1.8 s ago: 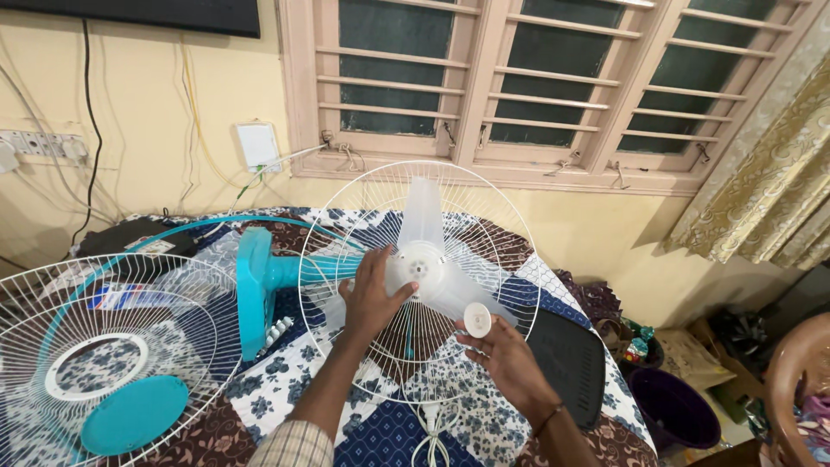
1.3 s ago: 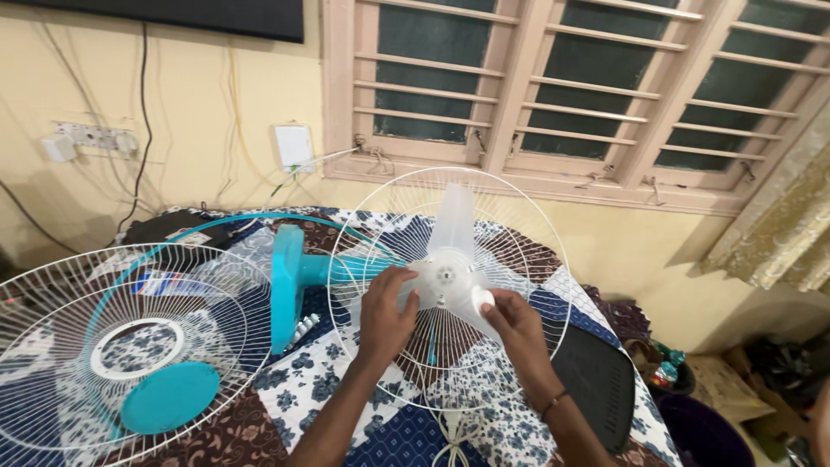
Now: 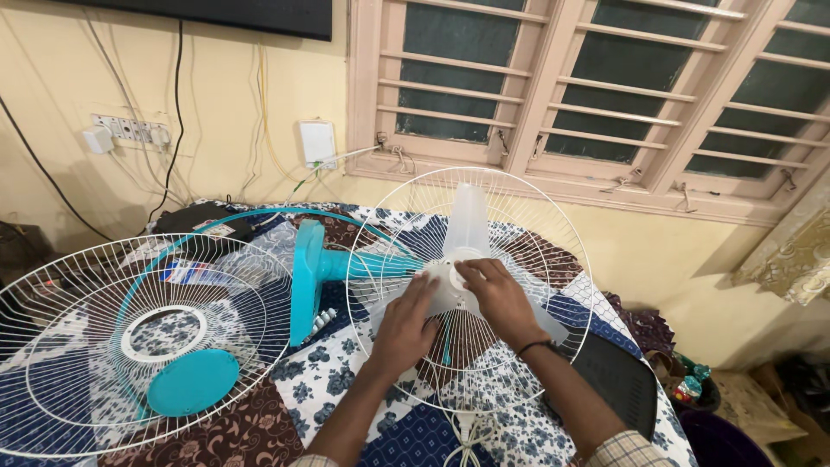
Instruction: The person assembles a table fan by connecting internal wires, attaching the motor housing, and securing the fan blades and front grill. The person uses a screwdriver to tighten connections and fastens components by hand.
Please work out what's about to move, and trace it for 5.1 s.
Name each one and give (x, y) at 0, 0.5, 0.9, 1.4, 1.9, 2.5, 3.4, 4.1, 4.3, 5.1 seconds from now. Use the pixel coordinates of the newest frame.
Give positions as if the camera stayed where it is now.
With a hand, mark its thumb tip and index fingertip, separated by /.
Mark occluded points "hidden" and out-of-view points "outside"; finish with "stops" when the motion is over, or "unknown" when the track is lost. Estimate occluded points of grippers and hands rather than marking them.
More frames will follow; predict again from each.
white round blade lock cap: (458, 274) (463, 273) (468, 275) (473, 279) stops
translucent three-blade fan propeller: (455, 279) (456, 277) (468, 278) (472, 283) stops
left hand: (435, 322)/(436, 278) (430, 290)/(425, 259) (457, 283)/(453, 252) (476, 292)/(476, 272) (463, 287)/(479, 239) (481, 285)/(467, 270) (472, 255)/(453, 259) (468, 285)/(478, 271) (465, 285)/(481, 276) (489, 281)/(460, 278)
right hand: (465, 285)/(458, 265) (460, 285)/(468, 264) (505, 300)/(522, 274) (498, 326)/(504, 313) (497, 323)/(503, 313) (499, 324)/(505, 313) stops

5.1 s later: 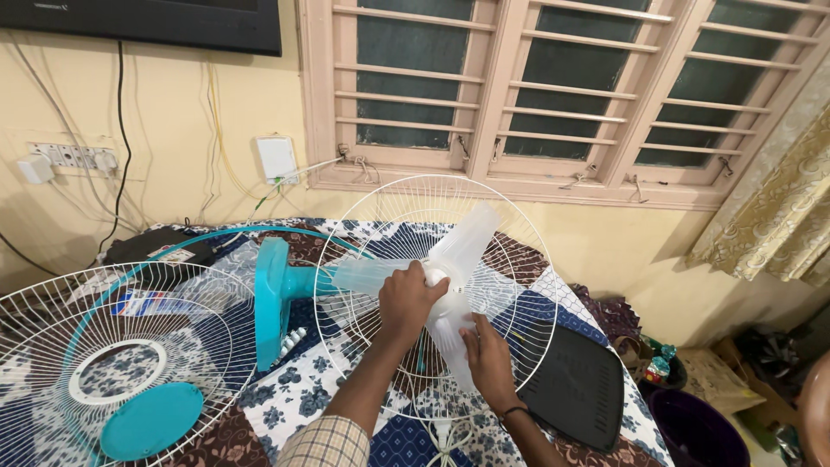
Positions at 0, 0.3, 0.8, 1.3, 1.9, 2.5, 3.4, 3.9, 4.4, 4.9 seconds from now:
left hand: (449, 283)/(422, 283) (451, 278)/(420, 281) (419, 290)/(444, 272) (444, 292)/(432, 278) (418, 287)/(413, 253) (423, 298)/(438, 282) (422, 310)/(446, 299) (439, 292)/(432, 275) (448, 290)/(423, 281) (431, 292)/(441, 271)

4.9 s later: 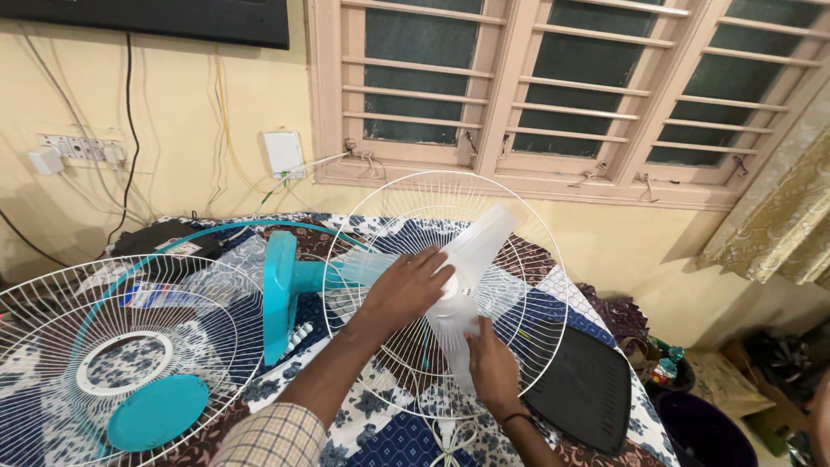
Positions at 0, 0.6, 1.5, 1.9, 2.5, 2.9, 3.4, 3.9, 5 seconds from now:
left hand: (436, 291)/(446, 270) (452, 281)/(427, 291) (428, 294)/(443, 276) (450, 280)/(428, 281) (427, 288)/(415, 276) (425, 300)/(445, 282) (446, 284)/(432, 276) (451, 270)/(432, 286) (433, 296)/(446, 284)

